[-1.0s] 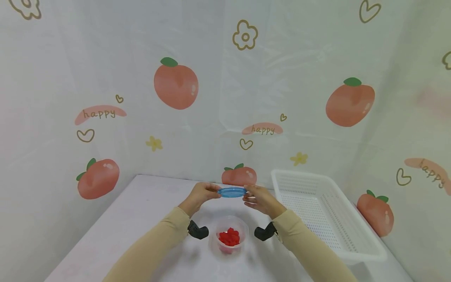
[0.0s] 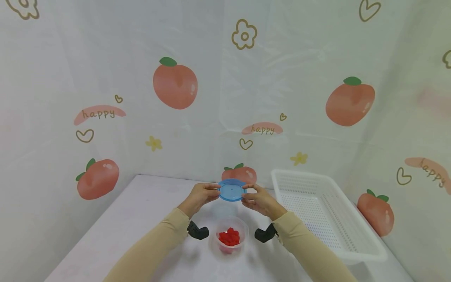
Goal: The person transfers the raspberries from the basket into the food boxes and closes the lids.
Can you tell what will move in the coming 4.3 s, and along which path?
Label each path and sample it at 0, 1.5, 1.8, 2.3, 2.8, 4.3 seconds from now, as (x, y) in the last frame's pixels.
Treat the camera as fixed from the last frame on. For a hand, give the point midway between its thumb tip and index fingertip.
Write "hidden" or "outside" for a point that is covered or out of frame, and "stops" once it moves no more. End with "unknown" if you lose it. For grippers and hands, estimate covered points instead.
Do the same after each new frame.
round translucent blue lid: (232, 190) (232, 203) (232, 211) (231, 223) (231, 227) (230, 231)
left hand: (218, 191) (216, 198) (216, 205) (217, 217) (217, 223) (218, 221)
right hand: (241, 192) (244, 202) (244, 210) (243, 222) (242, 228) (242, 231)

